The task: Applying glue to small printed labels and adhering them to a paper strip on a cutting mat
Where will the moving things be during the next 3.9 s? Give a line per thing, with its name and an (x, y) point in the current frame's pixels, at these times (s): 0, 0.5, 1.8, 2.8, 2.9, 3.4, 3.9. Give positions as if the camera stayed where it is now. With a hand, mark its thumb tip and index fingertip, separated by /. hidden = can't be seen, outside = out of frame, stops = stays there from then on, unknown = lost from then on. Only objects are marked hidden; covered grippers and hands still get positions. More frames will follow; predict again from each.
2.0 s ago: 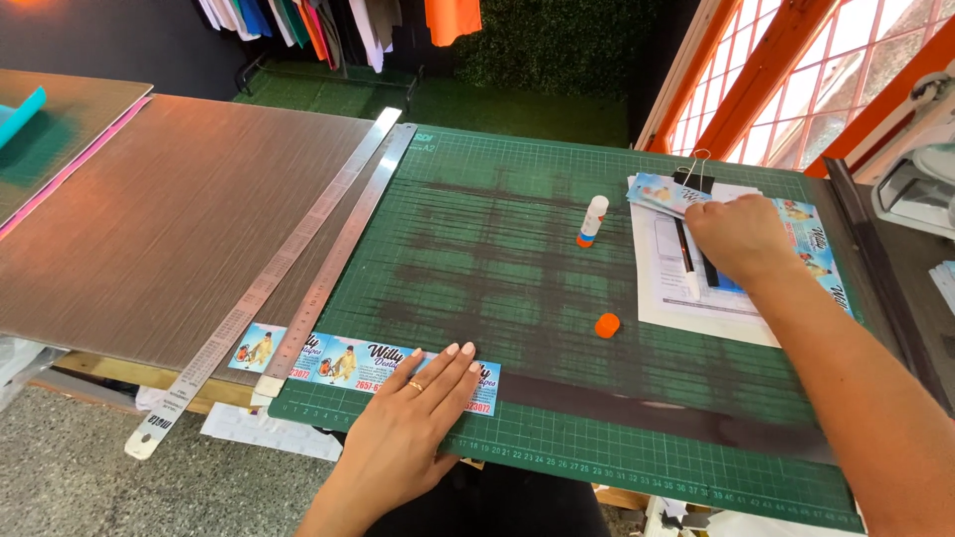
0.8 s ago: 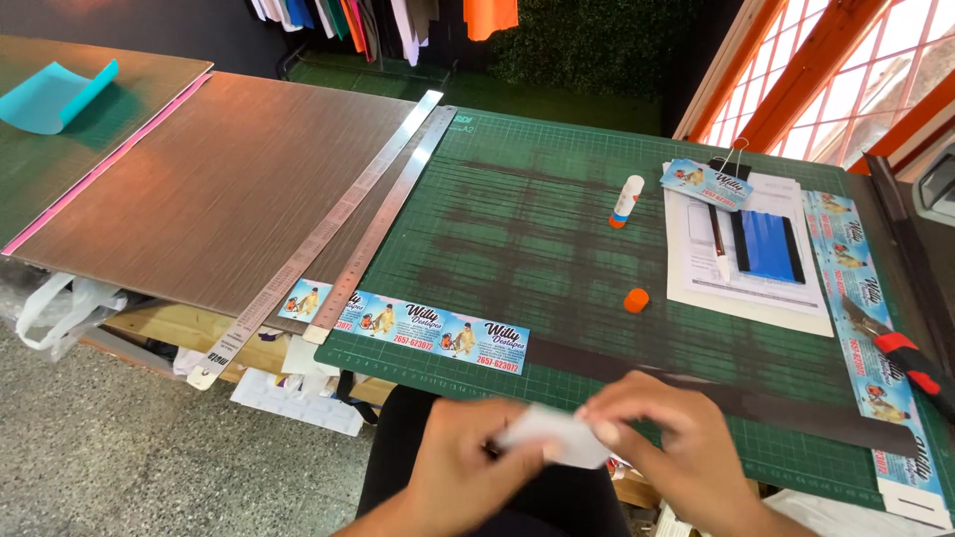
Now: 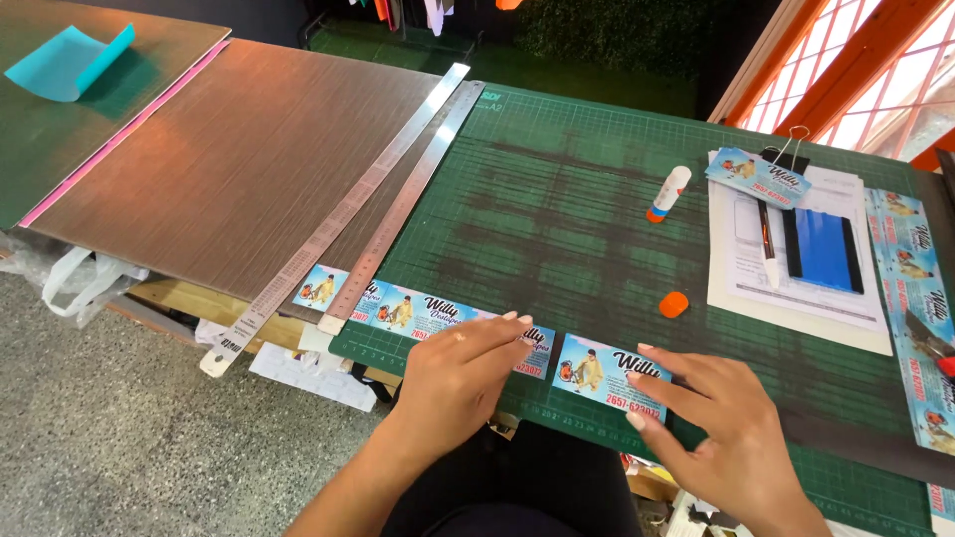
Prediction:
long dark strip with printed labels: (597, 365) (597, 365) (597, 365) (597, 365) (597, 365) (590, 367) (536, 353)
blue printed label: (610, 377) (603, 375) (602, 379) (603, 373) (604, 373) (597, 374) (541, 356)
left hand: (512, 354)/(532, 350) (524, 368)/(554, 366) (526, 361)/(557, 367) (533, 369)/(551, 365) (534, 372)/(554, 364) (514, 391)/(550, 370) (451, 350)/(497, 351)
right hand: (635, 416)/(630, 385) (624, 400)/(613, 380) (623, 403)/(613, 386) (510, 474)/(560, 355) (507, 476)/(563, 357) (701, 412)/(724, 311) (765, 246)/(758, 219)

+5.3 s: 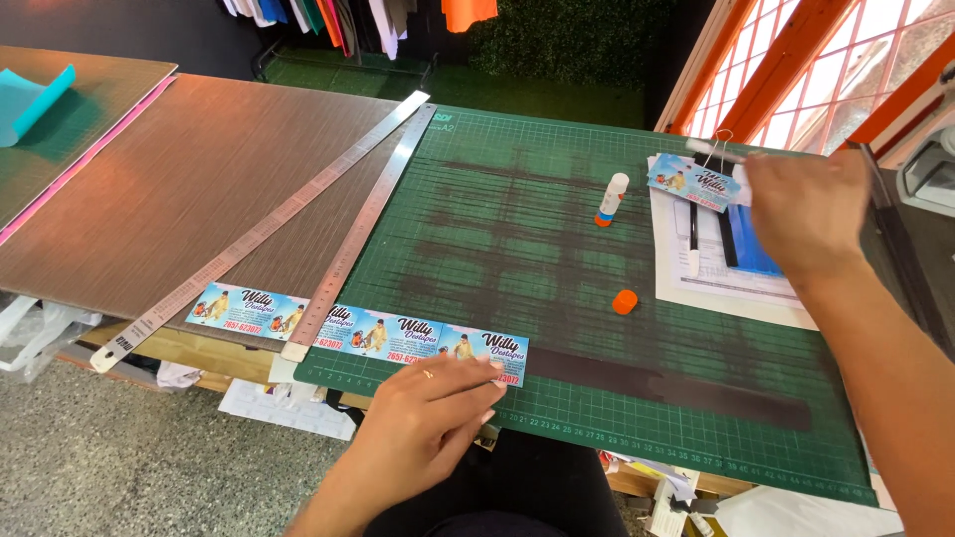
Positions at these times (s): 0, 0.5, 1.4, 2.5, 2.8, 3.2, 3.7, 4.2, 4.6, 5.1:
blue printed label: (728, 154) (581, 467) (576, 367) stops
left hand: (484, 407)/(505, 393) (537, 458)/(549, 425) (506, 371)/(529, 367) (534, 398)/(529, 375) (529, 398)/(520, 372) (529, 397)/(519, 372) (530, 397)/(520, 373) (529, 394)/(529, 375) (526, 388)/(524, 377) (529, 390)/(531, 371)
right hand: (800, 190)/(776, 208) (590, 502)/(594, 472) (593, 396)/(587, 382) (590, 393)/(583, 382) (592, 396)/(583, 382) (592, 396)/(585, 383) (591, 396)/(584, 382) (588, 395)/(583, 381) (494, 470)/(529, 352) (652, 323)/(676, 262)

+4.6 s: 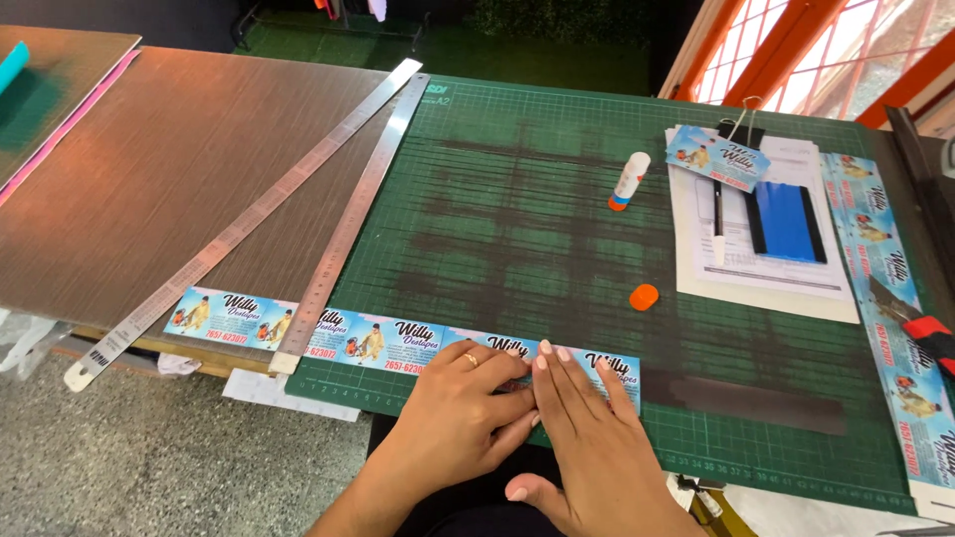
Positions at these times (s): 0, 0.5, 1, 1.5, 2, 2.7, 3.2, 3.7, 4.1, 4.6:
long dark strip with printed labels: (489, 358) (486, 359) (441, 349) stops
blue printed label: (489, 355) (486, 355) (441, 346) stops
blue printed label: (591, 379) (586, 379) (538, 367) stops
white and orange glue stick: (628, 180) (628, 180) (637, 178) (638, 338) (690, 382) (742, 385) (663, 383) (620, 388) (736, 400) (729, 408)
left hand: (537, 408)/(535, 395) (541, 410)/(542, 388) (493, 404)/(494, 382) (575, 457)/(573, 379) (537, 412)/(573, 377) (536, 421)/(574, 380) (542, 416)/(575, 379) (539, 418)/(571, 379) (532, 425)/(573, 379) (519, 425)/(572, 379)
right hand: (504, 497)/(539, 365) (678, 335)/(706, 265) (622, 187)/(635, 185) (656, 355)/(634, 339) (733, 388)/(692, 402) (767, 390)/(731, 381) (681, 393)/(649, 375) (626, 391)/(598, 370) (751, 406)/(703, 358) (729, 414)/(687, 371)

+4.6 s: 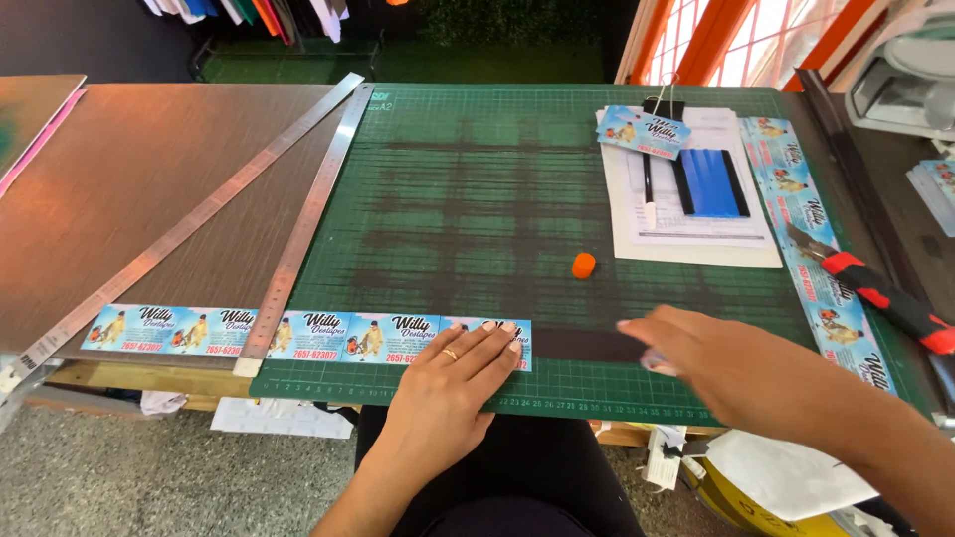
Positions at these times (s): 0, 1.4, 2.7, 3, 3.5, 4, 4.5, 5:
blue printed label: (645, 131) (645, 131) (645, 131) (645, 131) (639, 131) (661, 107) (579, 349) (576, 352)
white and orange glue stick: (661, 359) (641, 343) (566, 166) stops
left hand: (475, 402)/(517, 351) (476, 401)/(517, 355) (485, 408)/(517, 355) (486, 407)/(515, 354) (483, 408)/(514, 355) (479, 408)/(512, 355) (494, 410)/(513, 360) (498, 411)/(514, 360)
right hand: (660, 364)/(624, 332) (665, 342)/(620, 300) (566, 180)/(570, 167) (566, 179)/(568, 175) (627, 148)/(636, 117) (650, 125)/(665, 89) (585, 380)/(568, 368) (577, 382)/(562, 371)

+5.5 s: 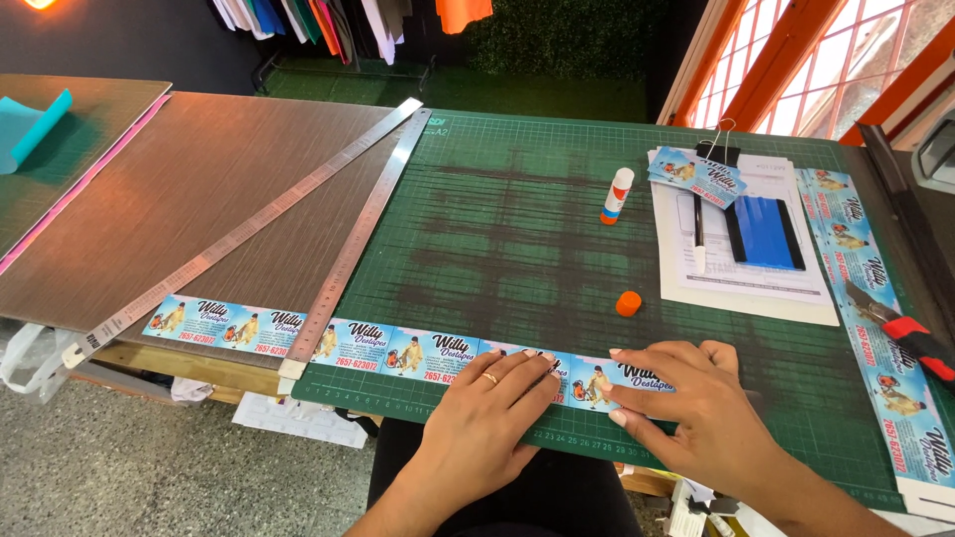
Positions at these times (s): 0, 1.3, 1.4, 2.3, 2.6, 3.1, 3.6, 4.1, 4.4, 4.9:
blue printed label: (698, 176) (698, 176) (698, 176) (698, 176) (698, 176) (698, 176) (698, 176) (698, 176) (699, 173) (764, 182)
left hand: (534, 436)/(556, 383) (538, 438)/(573, 385) (536, 443)/(567, 390) (539, 439)/(576, 384) (544, 449)/(575, 388) (627, 521)/(662, 400) (629, 481)/(669, 412) (639, 482)/(672, 406) (639, 482)/(669, 409) (643, 474)/(665, 412)
right hand: (617, 414)/(602, 403) (600, 441)/(596, 400) (567, 481)/(574, 385) (536, 465)/(602, 369) (598, 476)/(649, 360) (935, 401)/outside (941, 384)/outside (860, 330)/(900, 292) (708, 221)/(712, 188) (817, 198)/(783, 203)

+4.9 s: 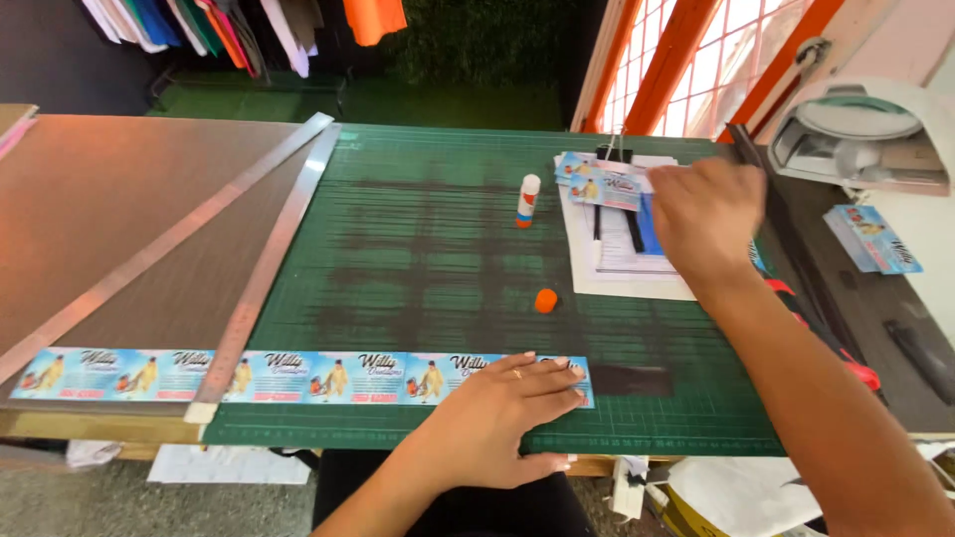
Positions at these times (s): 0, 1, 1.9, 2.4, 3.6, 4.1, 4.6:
blue printed label: (642, 182) (640, 429) (643, 428) (640, 427) (592, 201) stops
red and black utility knife: (813, 331) (813, 331) (813, 331) (813, 331) (796, 328) (834, 320) (635, 438)
left hand: (568, 463)/(582, 401) (569, 468)/(587, 422) (568, 471)/(590, 424) (571, 477)/(590, 424) (569, 469)/(579, 412) (567, 475)/(577, 400) (556, 463)/(578, 402)
right hand: (686, 192)/(660, 199) (710, 458)/(671, 445) (721, 470)/(674, 446) (713, 466)/(673, 445) (800, 368)/(814, 331) (854, 362)/(869, 328) (644, 480)/(662, 434)

